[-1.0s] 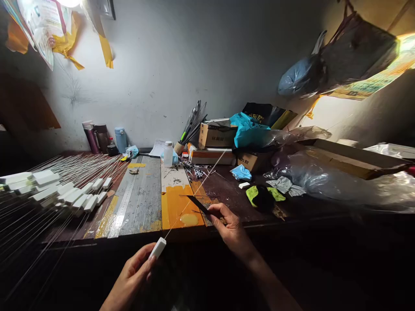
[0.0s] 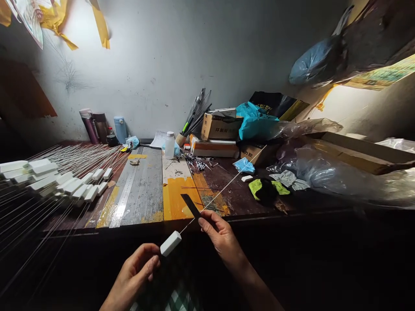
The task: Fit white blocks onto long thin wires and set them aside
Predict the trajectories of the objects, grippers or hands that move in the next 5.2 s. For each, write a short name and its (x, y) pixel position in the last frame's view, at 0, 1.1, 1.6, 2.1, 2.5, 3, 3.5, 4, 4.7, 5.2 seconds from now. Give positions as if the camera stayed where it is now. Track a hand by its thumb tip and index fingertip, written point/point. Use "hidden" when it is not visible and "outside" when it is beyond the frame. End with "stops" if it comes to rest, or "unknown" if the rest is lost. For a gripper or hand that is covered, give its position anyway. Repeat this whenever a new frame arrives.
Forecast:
white block on a long thin wire: (171, 244) (166, 249) (167, 248) (165, 249) (161, 247) (156, 243) (154, 241) (135, 210) (145, 263) (125, 271)
flat dark metal blade: (191, 206) (176, 232) (172, 233) (170, 234) (159, 267) (209, 195) stops
left hand: (161, 255)/(164, 252) (159, 258)/(159, 263) (161, 257)/(161, 262) (160, 257)/(160, 262) (160, 252)/(165, 242) (158, 248)/(158, 239) (151, 246)/(156, 237) (132, 217)/(140, 209) (117, 228)/(128, 220) unknown
right hand: (199, 219)/(197, 217) (193, 242)/(188, 240) (188, 248)/(183, 246) (186, 249)/(181, 248) (186, 266)/(177, 262) (219, 202)/(216, 200) (214, 201)/(208, 200) (169, 267)/(158, 249) (178, 285)/(173, 292) (202, 272)/(190, 274)

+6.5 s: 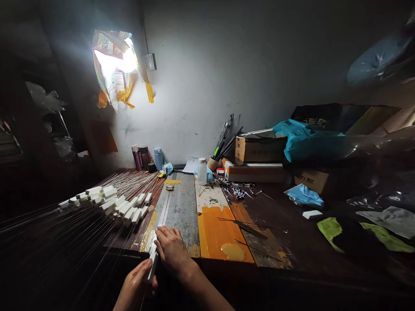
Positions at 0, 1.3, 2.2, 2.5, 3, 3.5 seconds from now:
white block on a long thin wire: (152, 262) (90, 269) outside outside outside outside
left hand: (154, 258)/(156, 270) (88, 269)/(94, 273) outside outside outside outside
right hand: (156, 241)/(153, 235) outside/(148, 291) outside outside outside outside

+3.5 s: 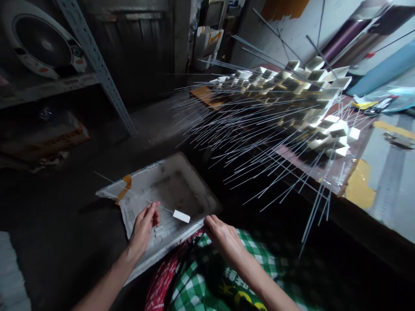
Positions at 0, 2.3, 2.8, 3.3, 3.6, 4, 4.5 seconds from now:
white block on a long thin wire: (182, 216) outside outside outside outside outside outside
right hand: (207, 226)/(207, 229) outside unknown

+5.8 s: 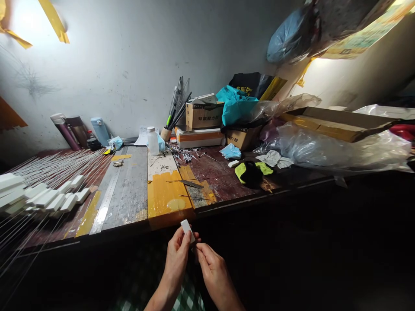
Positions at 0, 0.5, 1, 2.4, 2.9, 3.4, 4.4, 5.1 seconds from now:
white block on a long thin wire: (187, 231) (185, 230) (182, 230) (174, 233) (176, 231) (186, 226) (189, 231) (188, 233)
left hand: (192, 229)/(194, 229) (188, 228)/(192, 229) (185, 229)/(189, 230) (178, 232)/(181, 231) (178, 229)/(182, 224) (190, 226)/(193, 223) (193, 230)/(195, 234) (192, 232)/(195, 237)
right hand: (198, 248)/(191, 252) (196, 249)/(191, 256) (192, 248)/(189, 257) (182, 253)/(181, 259) (202, 285)/(200, 300) unknown

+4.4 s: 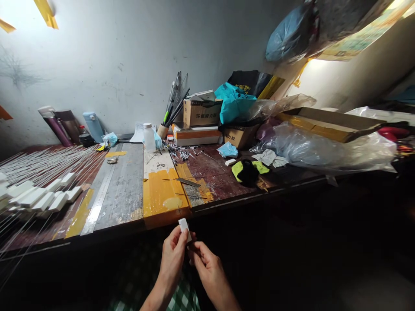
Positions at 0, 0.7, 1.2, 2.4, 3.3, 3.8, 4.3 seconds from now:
white block on a long thin wire: (185, 230) (184, 231) (185, 236) (184, 227) (182, 226) (179, 226) (170, 228)
left hand: (189, 229)/(192, 233) (188, 230)/(191, 236) (189, 236)/(191, 243) (187, 226)/(190, 222) (186, 225)/(190, 227) (182, 226)/(186, 221) (172, 228)/(176, 224)
right hand: (190, 249)/(187, 254) (190, 250)/(186, 259) (191, 258)/(188, 266) (200, 273)/(196, 280) (188, 246)/(184, 253) unknown

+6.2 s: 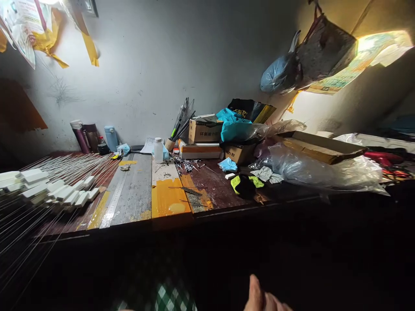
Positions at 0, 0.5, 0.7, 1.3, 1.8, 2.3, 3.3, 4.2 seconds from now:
white block on a long thin wire: hidden hidden hidden (199, 264) (187, 239) (180, 229) (175, 230) (179, 228)

